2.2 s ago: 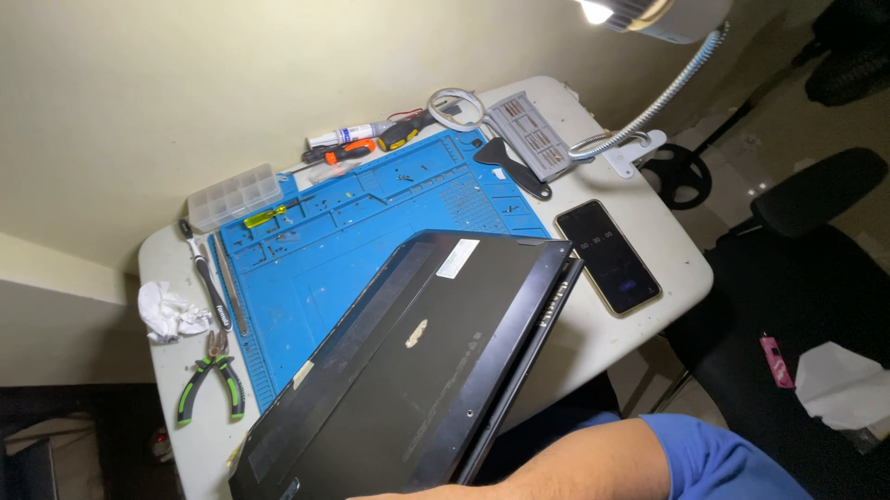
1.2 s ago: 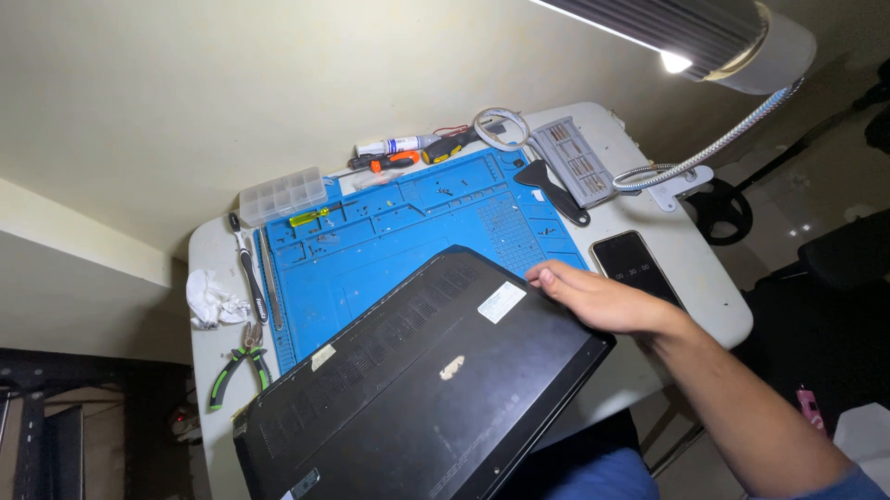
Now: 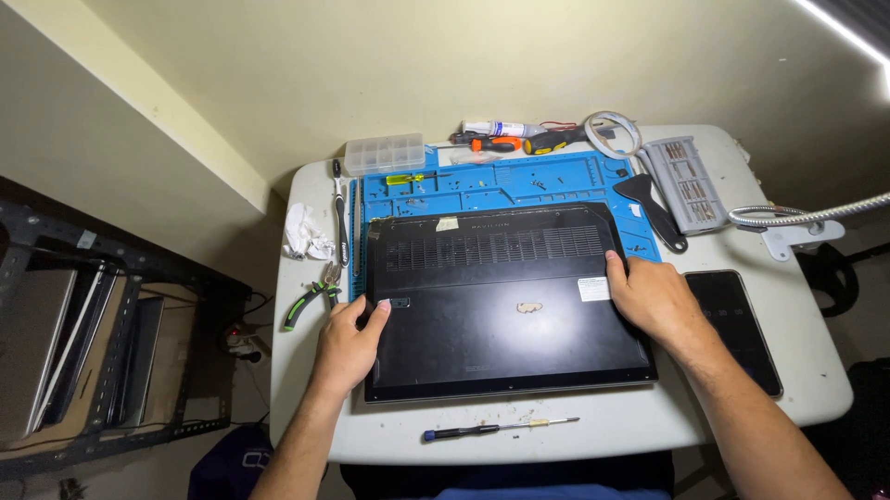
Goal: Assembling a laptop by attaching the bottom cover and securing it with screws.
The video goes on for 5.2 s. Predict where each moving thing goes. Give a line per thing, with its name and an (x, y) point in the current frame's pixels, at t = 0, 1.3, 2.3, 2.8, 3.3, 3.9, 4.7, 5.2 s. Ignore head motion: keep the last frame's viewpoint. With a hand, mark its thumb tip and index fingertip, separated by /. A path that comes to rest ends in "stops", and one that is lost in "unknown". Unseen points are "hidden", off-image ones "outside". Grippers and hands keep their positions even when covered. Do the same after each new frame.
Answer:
precision screwdriver with black handle and blue cap: (499, 428) (499, 428) (499, 428) (506, 426) (504, 184) (513, 179) (470, 217) (337, 370)
left hand: (383, 304)/(363, 298) (397, 319)/(367, 309) (461, 313)/(435, 260) (483, 420)/(483, 416) (498, 189)/(497, 181) (514, 181)/(515, 175) (469, 226)/(465, 232) (338, 385)/(332, 382)
right hand: (610, 253)/(626, 291) (590, 266)/(630, 279) (556, 298)/(562, 245) (612, 386)/(615, 348) (634, 383)/(644, 363) (630, 385)/(642, 365) (632, 262)/(630, 257) (537, 184)/(533, 177)

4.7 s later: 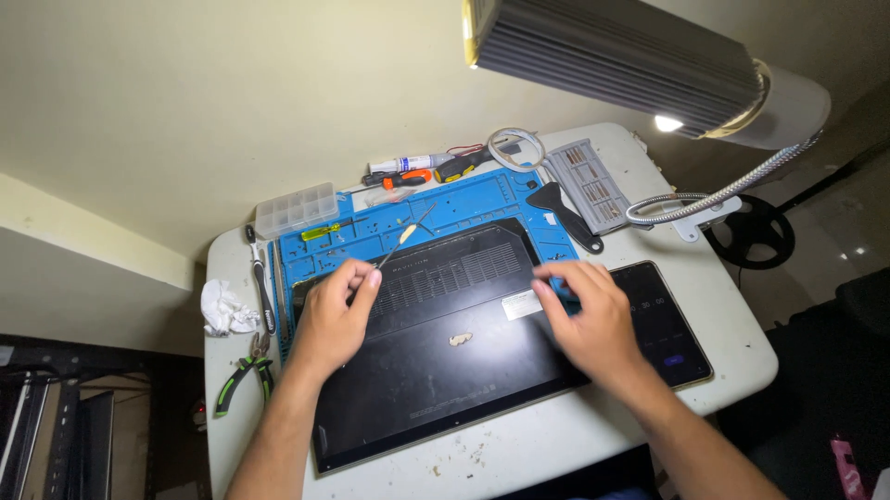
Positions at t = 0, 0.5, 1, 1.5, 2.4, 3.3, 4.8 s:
precision screwdriver with black handle and blue cap: (378, 265) (272, 450) (265, 465) (315, 481) (336, 490) outside outside
tiny black screw: hidden hidden hidden (433, 361) (432, 407) (403, 439) (300, 481)
left hand: (375, 277)/(376, 281) (273, 467)/(269, 464) (263, 487)/(263, 485) (304, 494)/(303, 484) outside/(321, 491) outside outside
right hand: (537, 283)/(535, 277) (452, 211)/(448, 204) (455, 206)/(449, 211) (442, 365)/(446, 349) (442, 407)/(456, 374) (411, 439)/(426, 404) (350, 487)/(323, 464)

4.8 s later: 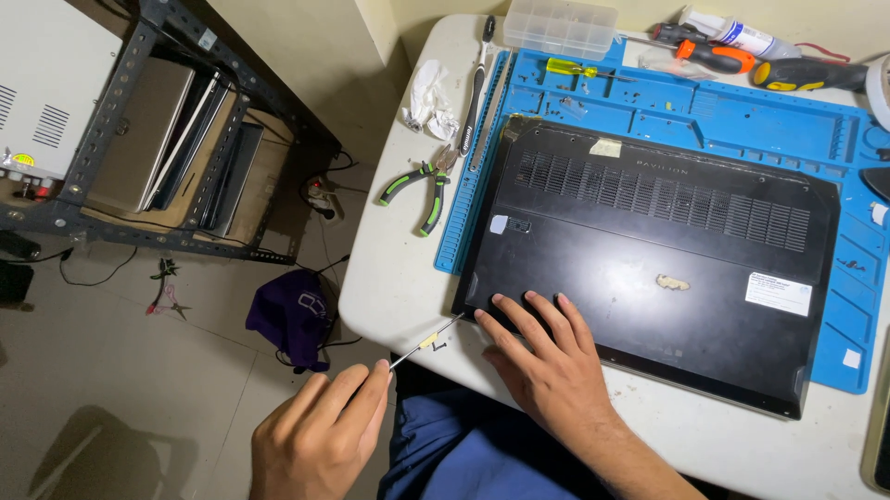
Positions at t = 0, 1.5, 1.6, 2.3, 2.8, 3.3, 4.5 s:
precision screwdriver with black handle and blue cap: (391, 367) (407, 375) (405, 375) (408, 383) stops
left hand: (379, 367)/(379, 372) (414, 381)/(390, 381) (402, 376)/(397, 375) (421, 391)/(387, 409) (431, 392)/(382, 392) (434, 395)/(389, 394) (394, 385)/(401, 386)

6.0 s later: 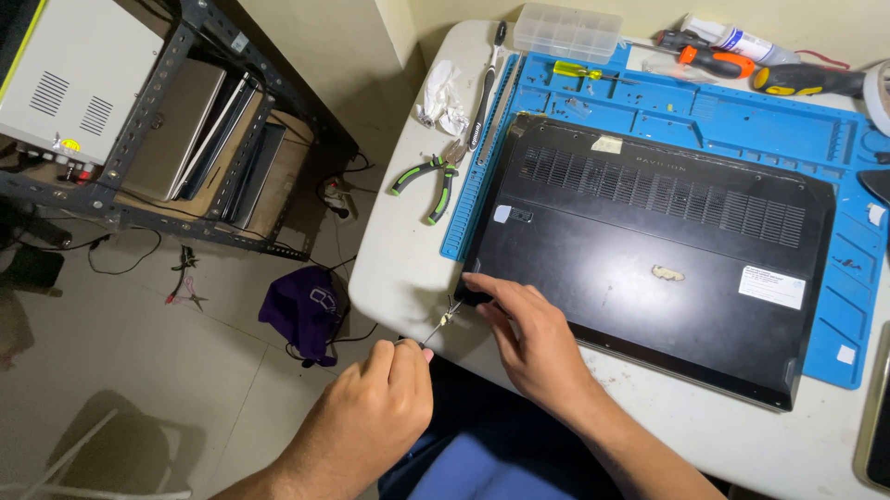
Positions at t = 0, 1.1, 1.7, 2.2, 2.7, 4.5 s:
precision screwdriver with black handle and blue cap: (416, 353) (416, 357) (385, 351) (405, 333) (422, 318) (523, 330)
left hand: (428, 350)/(395, 395) (420, 359)/(406, 349) (393, 350)/(380, 346) unknown
right hand: (486, 309)/(468, 280) (503, 312)/(495, 289) (569, 304)/(576, 270) (768, 111)/(772, 91) (757, 115)/(744, 115) (626, 333)/(637, 321)

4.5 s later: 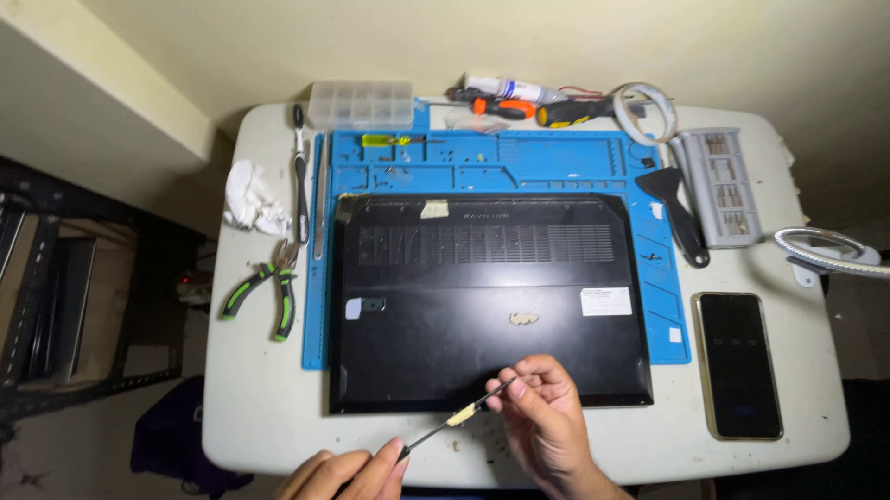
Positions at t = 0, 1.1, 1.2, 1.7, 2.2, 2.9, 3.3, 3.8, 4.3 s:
precision screwdriver with black handle and blue cap: (407, 449) (400, 497) outside outside outside outside outside outside outside
tiny black screw: (513, 379) (490, 414) (488, 419) (530, 431) (650, 419) (655, 411) (655, 411) (662, 416) hidden
left hand: (396, 453)/(399, 442) outside/(393, 497) outside outside outside outside outside outside outside
right hand: (514, 387)/(520, 370) (491, 415)/(494, 409) (491, 421)/(492, 412) (511, 454)/(504, 448) (646, 450)/(639, 444) (656, 432)/(646, 427) (658, 431)/(646, 427) outside/(778, 478) outside

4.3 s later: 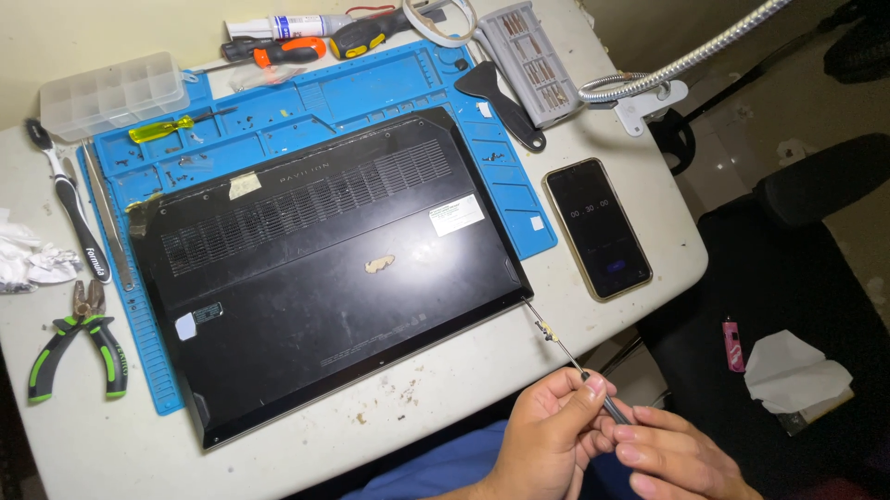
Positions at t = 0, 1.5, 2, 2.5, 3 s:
left hand: (599, 379)/(607, 393) (608, 361)/(602, 364) (605, 371)/(595, 369) (605, 375)/(595, 377) (599, 373)/(601, 376)
right hand: (650, 492)/(632, 482) (644, 454)/(674, 444) (687, 481)/(655, 453) (633, 457)/(654, 451) (619, 451)/(642, 445)

